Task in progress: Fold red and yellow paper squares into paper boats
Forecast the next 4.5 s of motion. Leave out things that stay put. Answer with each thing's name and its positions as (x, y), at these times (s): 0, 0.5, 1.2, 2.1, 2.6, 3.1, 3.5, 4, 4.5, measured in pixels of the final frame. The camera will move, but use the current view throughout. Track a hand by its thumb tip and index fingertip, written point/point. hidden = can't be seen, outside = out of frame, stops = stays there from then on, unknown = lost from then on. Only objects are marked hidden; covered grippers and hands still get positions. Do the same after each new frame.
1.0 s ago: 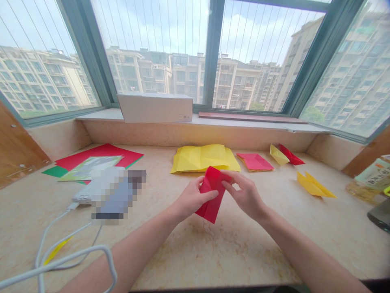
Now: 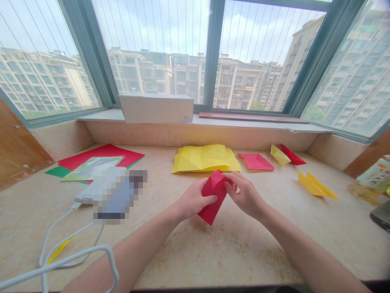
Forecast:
left hand: (220, 199)/(221, 187) (213, 200)/(218, 192) (214, 192)/(215, 182) (218, 187)/(219, 183) (221, 188)/(219, 185) (220, 187)/(222, 188) (219, 184)/(220, 188) (218, 182)/(218, 179) (224, 189)/(219, 179)
right hand: (226, 185)/(219, 177) (226, 189)/(222, 187) (225, 185)/(223, 187) (224, 188)/(219, 182) (226, 186)/(222, 188) (227, 190)/(220, 191) (228, 187)/(224, 190) (219, 190)/(213, 177) (222, 183)/(218, 182)

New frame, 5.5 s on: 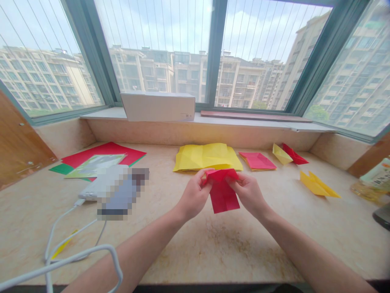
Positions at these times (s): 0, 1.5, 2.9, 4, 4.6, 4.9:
red folded paper: (223, 191) (218, 192) (219, 193) (225, 193) (232, 194) (227, 193)
left hand: (218, 179)/(219, 171) (214, 176)/(212, 172) (221, 182)/(215, 174) (218, 180)/(218, 176) (218, 188)/(224, 183) (215, 179)/(221, 182)
right hand: (227, 178)/(223, 179) (227, 178)/(223, 173) (227, 178)/(222, 172) (237, 183)/(227, 177) (236, 178)/(234, 179) (239, 177)/(232, 178)

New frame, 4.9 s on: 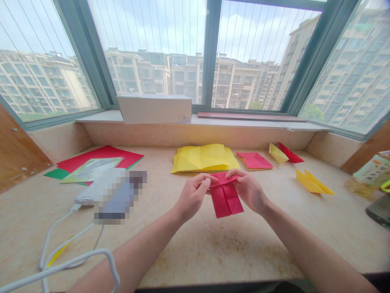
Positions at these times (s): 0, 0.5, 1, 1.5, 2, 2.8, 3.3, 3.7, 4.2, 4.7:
red folded paper: (224, 194) (223, 192) (224, 191) (223, 202) (221, 196) (209, 185) (212, 187) (221, 196) (220, 195) (217, 194)
left hand: (212, 180)/(218, 183) (214, 179)/(213, 180) (215, 181)/(215, 185) (221, 193)/(219, 204) (221, 188)/(222, 191) (208, 176)/(208, 175) (212, 180)/(212, 176) (222, 193)/(221, 192) (220, 190)/(217, 190) (216, 187)/(214, 187)
right hand: (236, 178)/(229, 179) (226, 176)/(224, 166) (226, 174)/(224, 172) (221, 186)/(218, 185) (229, 176)/(221, 172) (227, 191)/(216, 179) (225, 183)/(219, 182) (229, 175)/(224, 181) (228, 177)/(223, 174) (222, 188)/(217, 183)

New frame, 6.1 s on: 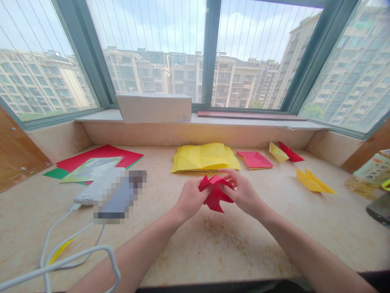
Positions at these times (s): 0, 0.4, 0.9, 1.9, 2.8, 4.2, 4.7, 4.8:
red folded paper: (216, 192) (209, 179) (215, 182) (213, 181) (212, 182) (215, 176) (213, 179) (211, 179)
left hand: (214, 187)/(215, 193) (208, 174)/(207, 174) (217, 182)/(215, 180) (212, 179)/(211, 178) (212, 181)/(212, 182) (218, 183)/(218, 186) (215, 179)/(218, 181) (214, 179)/(216, 181)
right hand: (220, 184)/(218, 174) (223, 180)/(221, 164) (218, 184)/(223, 163) (226, 176)/(225, 171) (223, 183)/(220, 179) (222, 183)/(220, 180) (222, 190)/(210, 185) (221, 194)/(209, 187)

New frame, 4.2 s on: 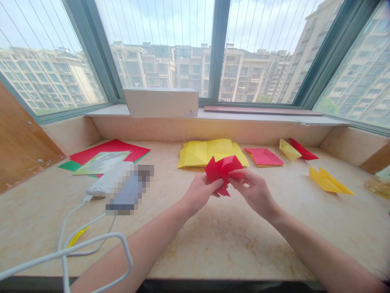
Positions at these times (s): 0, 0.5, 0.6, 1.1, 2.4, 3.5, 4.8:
red folded paper: (223, 173) (221, 175) (219, 175) (222, 180) (224, 187) (224, 181) (226, 183)
left hand: (227, 180)/(227, 182) (223, 175)/(226, 177) (223, 175)/(224, 177) (220, 180)/(223, 177) (220, 177)/(217, 183) (218, 173)/(213, 179) (221, 179)/(216, 174)
right hand: (231, 179)/(228, 176) (230, 186)/(218, 181) (229, 191)/(217, 183) (233, 178)/(231, 166) (234, 177)/(222, 174) (233, 176)/(230, 169) (234, 178)/(228, 167)

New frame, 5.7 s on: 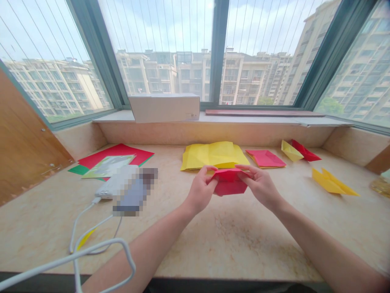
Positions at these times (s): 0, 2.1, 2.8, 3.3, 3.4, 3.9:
red folded paper: (229, 181) (225, 194) (222, 183) (230, 189) (234, 193) (228, 181)
left hand: (221, 175)/(218, 172) (204, 183)/(212, 180) (210, 180)/(214, 172) (229, 177)/(227, 185) (233, 184)/(231, 190) (228, 175)/(229, 177)
right hand: (238, 173)/(233, 167) (239, 191)/(235, 184) (238, 183)/(228, 178) (241, 182)/(229, 178) (241, 181)/(229, 176) (246, 167)/(234, 157)

